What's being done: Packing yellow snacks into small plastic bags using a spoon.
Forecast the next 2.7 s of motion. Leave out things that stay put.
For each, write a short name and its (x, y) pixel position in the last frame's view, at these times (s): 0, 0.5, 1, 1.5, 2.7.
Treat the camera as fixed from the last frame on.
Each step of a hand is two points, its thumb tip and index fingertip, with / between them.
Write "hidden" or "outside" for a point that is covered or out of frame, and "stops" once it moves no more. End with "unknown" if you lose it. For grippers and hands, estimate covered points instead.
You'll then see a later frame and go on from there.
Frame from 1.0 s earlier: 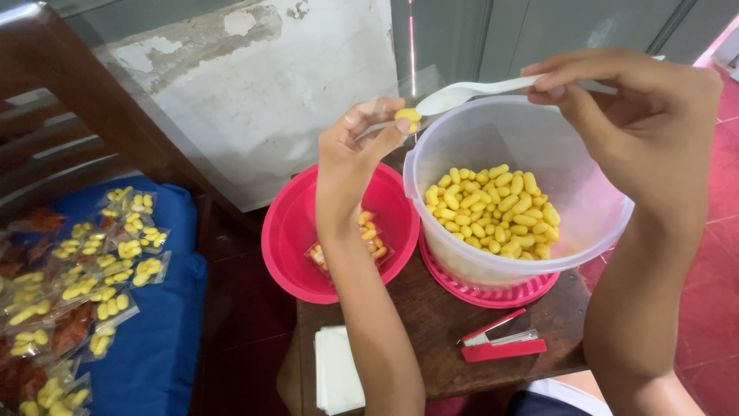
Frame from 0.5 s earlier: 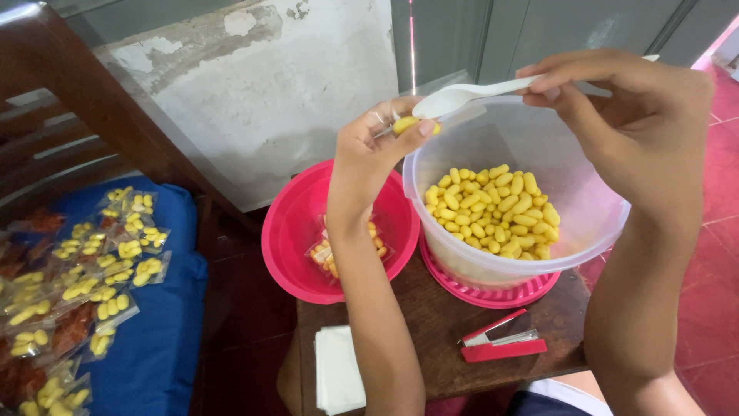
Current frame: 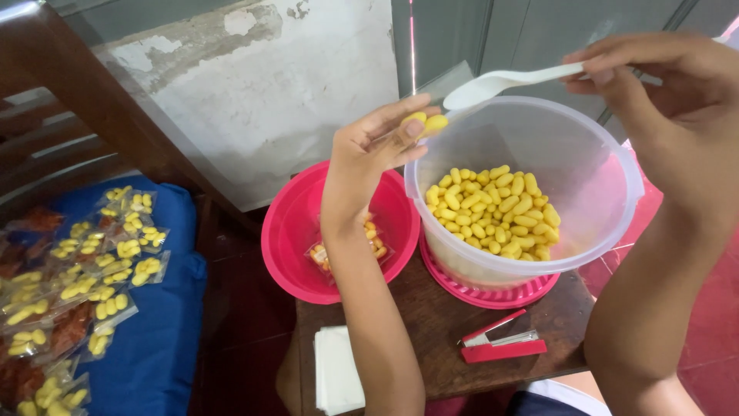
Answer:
white plastic spoon: (554, 73) (539, 88) (555, 75) (537, 81) (484, 207)
small clear plastic bag with yellow snacks: (435, 111) (440, 115) (451, 109) (446, 113) (421, 112)
left hand: (421, 127)/(426, 97) (433, 128)/(436, 97) (442, 121)/(445, 92) (433, 120)/(435, 93) (406, 109)/(412, 98)
right hand: (597, 59)/(592, 66) (575, 77)/(566, 88) (596, 63)/(590, 69) (572, 70)/(559, 88) (493, 206)/(473, 214)

